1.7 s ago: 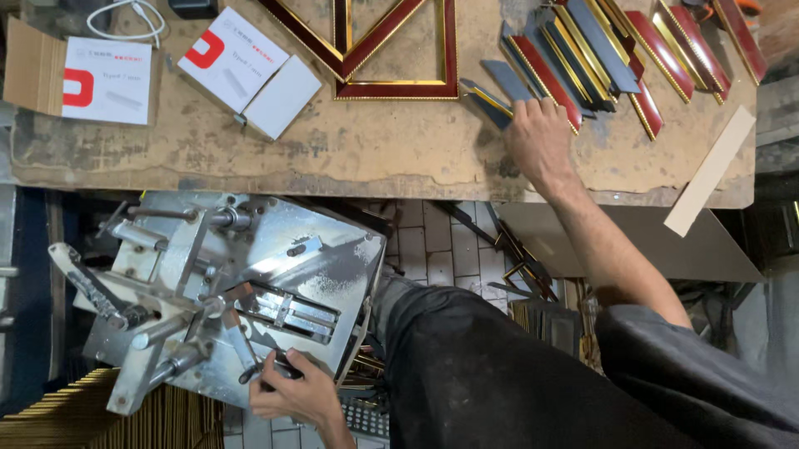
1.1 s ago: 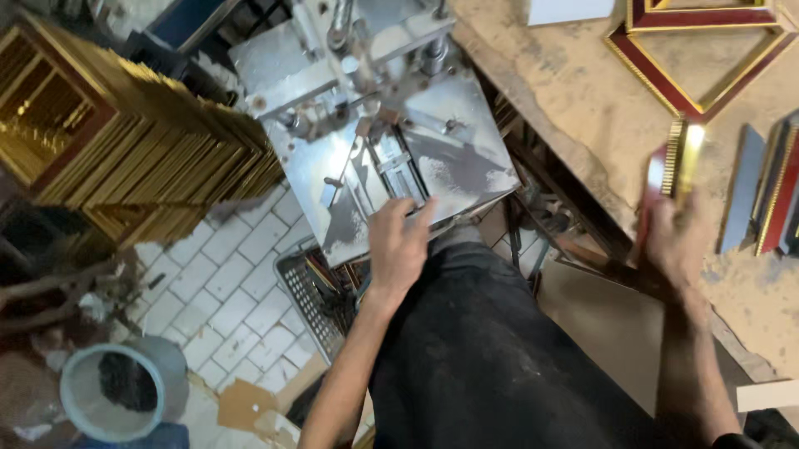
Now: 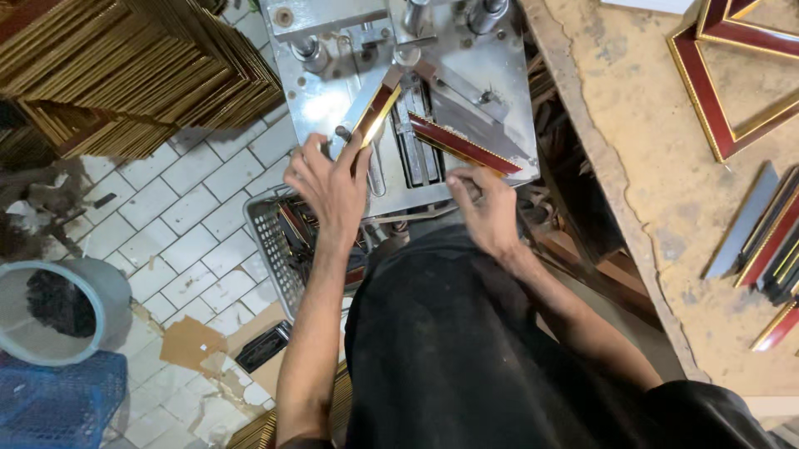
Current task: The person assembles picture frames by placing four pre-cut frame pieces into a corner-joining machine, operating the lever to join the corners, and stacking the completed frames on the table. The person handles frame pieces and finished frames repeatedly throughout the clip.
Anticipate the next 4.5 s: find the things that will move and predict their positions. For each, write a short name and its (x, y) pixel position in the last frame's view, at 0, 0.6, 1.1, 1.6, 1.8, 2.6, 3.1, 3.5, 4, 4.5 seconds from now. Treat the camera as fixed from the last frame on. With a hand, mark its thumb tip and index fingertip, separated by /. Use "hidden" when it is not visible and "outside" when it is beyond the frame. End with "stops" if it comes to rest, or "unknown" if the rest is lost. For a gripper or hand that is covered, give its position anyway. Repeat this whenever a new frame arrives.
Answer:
red and gold frame piece: (376, 115) (384, 105) (375, 136) (362, 139) (359, 139) (365, 142) (365, 142) (365, 142) (365, 142) hidden
red and gold frame piece: (464, 145) (443, 100) (478, 124) (420, 126) (421, 122) (453, 119) (428, 102) (448, 179) (448, 179) (431, 194)
red and gold frame piece: hidden hidden hidden (739, 208) (751, 209) (454, 197) (328, 162) (366, 131) (381, 111) (418, 138)
red and gold frame piece: hidden hidden hidden (759, 215) (762, 218) (486, 164) (426, 117) (466, 131) (443, 103) (487, 220)
left hand: (376, 151)/(365, 135) (383, 133)/(373, 112) (366, 167)/(336, 138) (348, 162)/(315, 137) (346, 162)/(313, 141) (459, 213)/(451, 206) (328, 200)/(321, 180) (359, 163)/(357, 143) (379, 136)/(371, 116) (398, 199)/(395, 179)
right hand: (454, 178)/(457, 163) (443, 118)/(449, 98) (523, 146)/(525, 118) (716, 222)/(781, 225) (722, 224)/(766, 221) (471, 214)/(470, 178) (470, 141)/(459, 114) (479, 165)/(482, 150) (444, 123)/(444, 99) (466, 157)/(446, 132)

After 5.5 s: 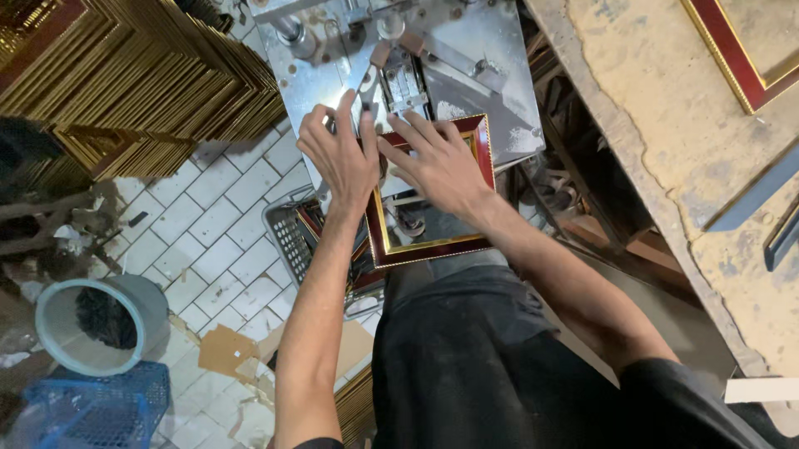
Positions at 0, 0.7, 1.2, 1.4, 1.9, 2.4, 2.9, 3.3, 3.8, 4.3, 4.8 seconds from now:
red and gold picture frame: (431, 191) (420, 134) (460, 163) (550, 142) outside stops
red and gold frame piece: hidden hidden outside outside outside (613, 187) (437, 192) (384, 120) (375, 80) (376, 79) (361, 115)
red and gold frame piece: hidden hidden (790, 191) (790, 191) (788, 185) (647, 153) (468, 172) (499, 123) (459, 116) (438, 71) (426, 105)
left hand: (369, 111)/(348, 85) (380, 113)/(363, 105) (416, 170)/(390, 158) (420, 173)/(396, 151) (377, 158)/(358, 141) (474, 179)/(463, 148) (453, 202)/(430, 199) (376, 134)/(362, 123) (380, 106)/(367, 86) (382, 106)/(369, 89) (367, 139)/(349, 128)
right hand: (401, 169)/(385, 142) (460, 100)/(490, 115) (498, 192)/(516, 182) (585, 179)/(607, 167) (721, 184)/outside (618, 189)/(634, 157) (476, 188)/(454, 166) (521, 135)/(512, 124) (485, 144)/(481, 113) (438, 85)/(441, 61) (583, 78)/(570, 64)

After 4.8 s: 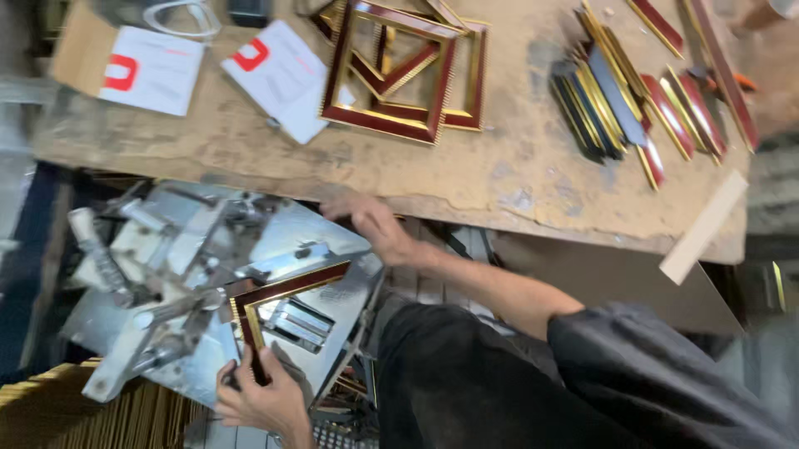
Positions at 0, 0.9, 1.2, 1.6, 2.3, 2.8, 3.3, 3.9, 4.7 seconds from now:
red and gold frame piece: (293, 283) (284, 292) (268, 291) (315, 301) (330, 308) (336, 331) hidden hidden hidden
red and gold frame piece: hidden (333, 288) (257, 371) (265, 344) (240, 316) (291, 305) hidden hidden hidden
red and gold frame piece: hidden (351, 277) (274, 305) (316, 308) (270, 272) (389, 304) hidden hidden hidden
red and gold picture frame: hidden hidden hidden hidden hidden hidden (303, 317) (330, 350) (310, 314)
left hand: (272, 347)/(253, 353) (373, 308)/(360, 290) (290, 386)/(282, 376) (274, 381)/(257, 377) (258, 331)/(238, 329) (316, 357)/(300, 351) (255, 321)/(239, 326) (262, 362)/(235, 360) (271, 327)/(255, 336)
right hand: (351, 211)/(340, 205) (388, 284)/(378, 268) (318, 300)/(291, 289) (348, 296)/(336, 288) (285, 282)/(272, 270) (327, 285)/(298, 283) (277, 284)/(265, 269) (300, 314)/(296, 304) (336, 271)/(360, 271)

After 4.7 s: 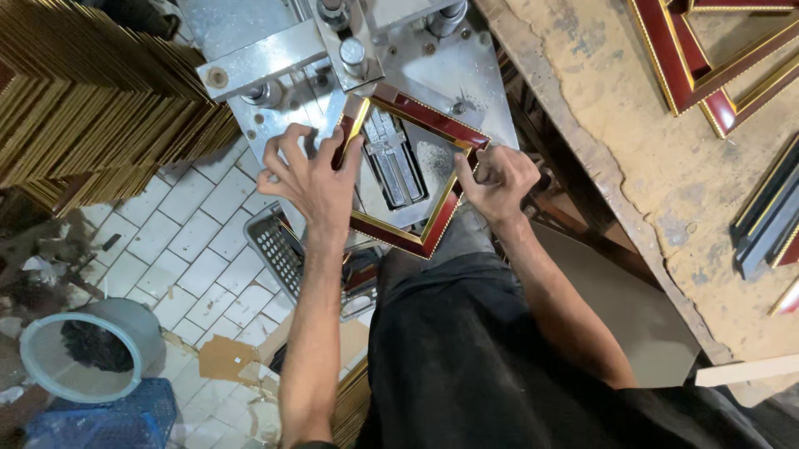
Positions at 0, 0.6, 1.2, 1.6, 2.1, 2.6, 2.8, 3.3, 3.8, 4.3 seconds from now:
red and gold picture frame: (406, 172) (421, 190) (722, 28) stops
red and gold frame piece: hidden hidden outside (777, 176) (492, 175) (401, 192) (351, 155) (356, 126) (350, 153) (333, 157)
red and gold frame piece: hidden hidden outside (784, 190) (501, 184) (457, 216) (444, 131) (421, 106) (442, 132) (400, 128)
left hand: (362, 154)/(343, 150) (380, 178)/(339, 160) (344, 185)/(308, 169) (346, 188)/(311, 172) (436, 201)/(440, 178) (398, 219)/(372, 196) (363, 188)/(332, 159) (361, 146)/(344, 127) (350, 175)/(327, 154) (319, 182)/(285, 166)
right hand: (462, 154)/(487, 174) (483, 188)/(511, 160) (647, 211)/(579, 175) (716, 194)/(780, 200) (503, 217)/(507, 190) (487, 195)/(479, 179) (486, 163)/(472, 140) (431, 129)/(430, 110) (467, 137)/(460, 119) (735, 207)/(798, 211)

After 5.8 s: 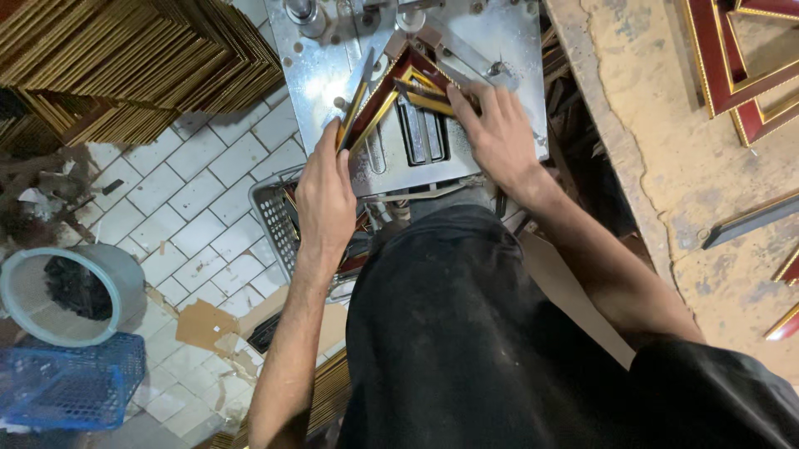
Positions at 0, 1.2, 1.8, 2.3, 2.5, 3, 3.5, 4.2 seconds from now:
red and gold frame piece: (375, 106) (375, 106) (384, 210) hidden hidden hidden hidden hidden
red and gold frame piece: (439, 75) (454, 140) (366, 99) hidden hidden hidden hidden hidden
red and gold frame piece: (356, 102) (382, 77) (453, 87) hidden hidden hidden hidden hidden
red and gold frame piece: (428, 99) (448, 72) (477, 198) hidden hidden hidden hidden hidden
red and gold picture frame: hidden hidden hidden (423, 126) (427, 152) (442, 171) (427, 131) (605, 96)
left hand: (344, 157)/(332, 130) (389, 110)/(380, 89) (366, 143)/(351, 129) (390, 99)/(377, 83) (397, 110)/(378, 80) (385, 178)/(359, 151) (390, 98)/(377, 84) (378, 141)/(347, 115)
right hand: (473, 119)/(454, 88) (450, 91)/(460, 70) (477, 118)/(484, 91) (454, 93)/(461, 74) (462, 128)/(447, 99) (496, 136)/(515, 138) (462, 96)/(496, 114) (616, 161)/(617, 154)

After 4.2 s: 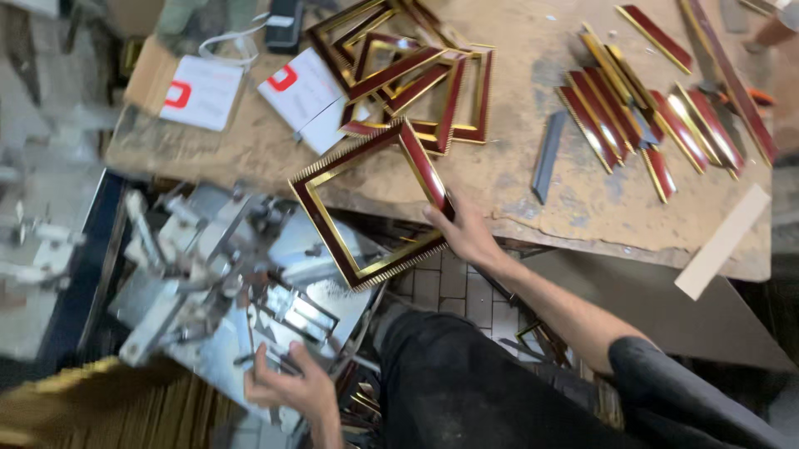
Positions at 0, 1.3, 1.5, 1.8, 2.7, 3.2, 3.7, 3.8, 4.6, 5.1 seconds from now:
red and gold picture frame: (372, 203) hidden hidden (339, 147) (339, 147) (339, 147) (339, 147) (339, 147) hidden hidden
red and gold frame piece: hidden (380, 326) (398, 337) (379, 361) (268, 306) (279, 314) (275, 339) stops
red and gold frame piece: (548, 156) (381, 296) (397, 317) (375, 337) (290, 266) (287, 275) (316, 283) (315, 283) (299, 284) (308, 273)
red and gold frame piece: hidden hidden hidden hidden hidden hidden (565, 116) (556, 137) (361, 284) (266, 412)
red and gold frame piece: hidden hidden hidden hidden hidden hidden (589, 105) (579, 133) (363, 272) (331, 290)
left hand: (299, 343)/(266, 349) (390, 326)/(388, 326) (389, 334)/(404, 339) (376, 350)/(401, 360) (283, 328)/(265, 321) (292, 338)/(274, 332) (268, 365)/(240, 368) (269, 362)/(241, 368) (393, 312)/(380, 296) (303, 400)/(300, 415)
right hand: (429, 214)/(433, 206) (399, 315)/(371, 315) (394, 316)/(379, 312) (386, 341)/(367, 325) (327, 268)/(316, 260) (316, 282)/(313, 273) (547, 124)/(586, 90) (550, 141)/(571, 117) (372, 306)/(362, 264) (357, 282)/(330, 276)

